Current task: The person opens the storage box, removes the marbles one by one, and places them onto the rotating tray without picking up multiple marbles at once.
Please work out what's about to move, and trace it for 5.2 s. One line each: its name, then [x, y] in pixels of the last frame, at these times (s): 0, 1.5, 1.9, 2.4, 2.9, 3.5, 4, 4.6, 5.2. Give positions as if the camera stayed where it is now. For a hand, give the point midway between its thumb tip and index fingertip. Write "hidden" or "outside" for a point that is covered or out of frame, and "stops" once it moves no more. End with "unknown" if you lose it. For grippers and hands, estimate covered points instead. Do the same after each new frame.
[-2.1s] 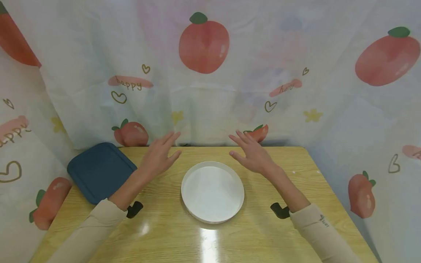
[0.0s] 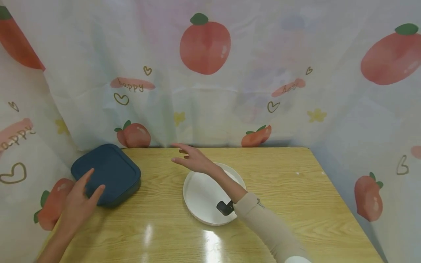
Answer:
dark blue storage box: [111, 183] [111, 183] [109, 182] [110, 182] [112, 182] [114, 183] [117, 180] [125, 181] [136, 183]
dark blue box lid: [106, 174] [106, 174] [105, 173] [105, 174] [108, 174] [110, 174] [113, 172] [122, 172] [135, 173]
left hand: [108, 175] [93, 184] [97, 188] [98, 188] [99, 190] [101, 190] [102, 188] [106, 186] [117, 184]
right hand: [179, 151] [145, 163] [143, 165] [141, 166] [141, 167] [143, 169] [146, 168] [155, 171] [167, 177]

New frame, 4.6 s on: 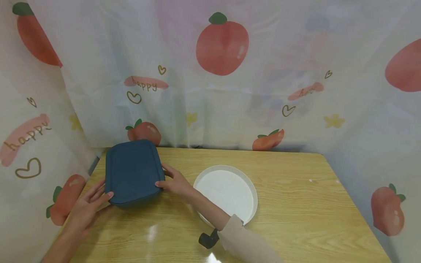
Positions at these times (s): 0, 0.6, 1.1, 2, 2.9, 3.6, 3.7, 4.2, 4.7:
dark blue storage box: [137, 182] [148, 184] [155, 188] [163, 196] [167, 197] [169, 196] stops
dark blue box lid: [134, 172] [147, 174] [155, 178] [163, 189] [167, 192] stops
left hand: [117, 184] [127, 184] [136, 185] [143, 194] [148, 202] [151, 203] [152, 202] [153, 201] [158, 201]
right hand: [165, 171] [178, 179] [185, 186] [193, 199] [195, 203] [196, 203] [196, 204] [195, 206] [193, 208]

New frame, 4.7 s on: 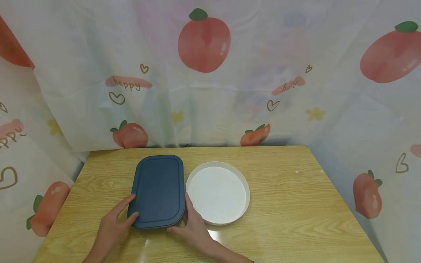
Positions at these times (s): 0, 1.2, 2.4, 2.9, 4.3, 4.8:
dark blue box lid: [158, 191] [157, 190] [157, 189] [154, 186] [108, 181] [97, 190]
left hand: [147, 202] [180, 223] [185, 229] [164, 218] [94, 194] [77, 200]

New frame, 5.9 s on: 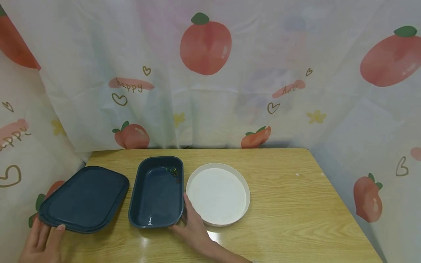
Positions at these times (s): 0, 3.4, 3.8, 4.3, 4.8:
dark blue box lid: [85, 199] [96, 210] stops
left hand: [56, 219] [93, 227] [113, 213] [137, 194] [156, 184]
right hand: [185, 206] [188, 210] [196, 203] [210, 192] [223, 189]

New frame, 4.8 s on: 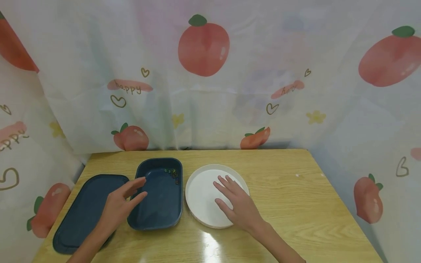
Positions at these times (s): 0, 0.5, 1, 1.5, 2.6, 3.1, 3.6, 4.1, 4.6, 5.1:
small green glass marble: hidden hidden hidden hidden hidden hidden hidden [167, 169] [166, 167] [172, 159]
left hand: [155, 185] [165, 175] [172, 167] [175, 163] [179, 158] [177, 165] [175, 168] [174, 168] [174, 166] [180, 159]
right hand: [222, 191] [230, 195] [234, 204] [236, 213] stops

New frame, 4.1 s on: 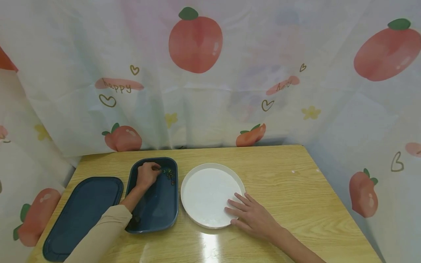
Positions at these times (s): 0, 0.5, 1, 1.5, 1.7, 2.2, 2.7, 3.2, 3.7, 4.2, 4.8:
small green glass marble: [161, 169] [160, 167] [166, 159] [189, 163] [198, 168] [214, 181] [218, 190] [216, 194] stops
left hand: [169, 169] [168, 167] [174, 159] [197, 163] [206, 168] [222, 180] [226, 189] [225, 194] stops

